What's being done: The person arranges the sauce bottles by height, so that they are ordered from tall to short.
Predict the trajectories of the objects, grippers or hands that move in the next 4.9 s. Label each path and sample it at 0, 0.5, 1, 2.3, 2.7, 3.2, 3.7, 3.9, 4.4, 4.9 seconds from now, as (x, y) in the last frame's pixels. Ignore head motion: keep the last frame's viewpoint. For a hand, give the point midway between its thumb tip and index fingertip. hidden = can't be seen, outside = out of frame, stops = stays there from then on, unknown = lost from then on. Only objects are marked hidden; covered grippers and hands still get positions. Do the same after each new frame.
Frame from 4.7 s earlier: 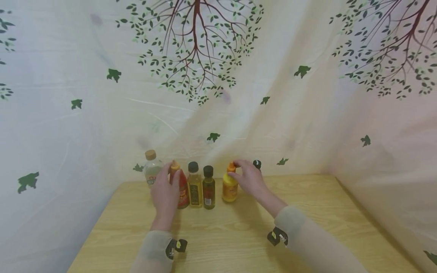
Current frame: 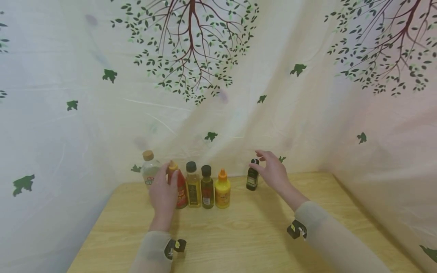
small dark green bottle with black cap: (253, 175) (253, 175) (253, 175) (253, 176) (252, 178) (250, 179) (246, 184) (245, 185) (244, 189) (241, 191)
right hand: (253, 158) (254, 159) (255, 162) (254, 164) (254, 166) (251, 167) (247, 172) (246, 173) (243, 178) (240, 179)

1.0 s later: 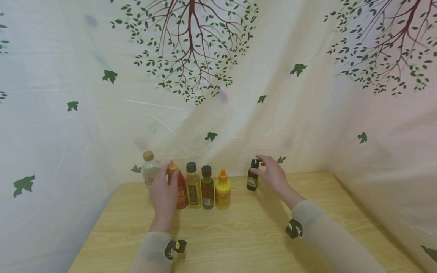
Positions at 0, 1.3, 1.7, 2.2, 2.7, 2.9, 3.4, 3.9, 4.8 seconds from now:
small dark green bottle with black cap: (253, 175) (253, 176) (253, 178) (250, 180) (246, 184) (245, 186) (244, 190) (241, 191) (238, 191)
right hand: (255, 162) (254, 164) (254, 166) (251, 168) (247, 172) (246, 173) (243, 178) (241, 179) (238, 178)

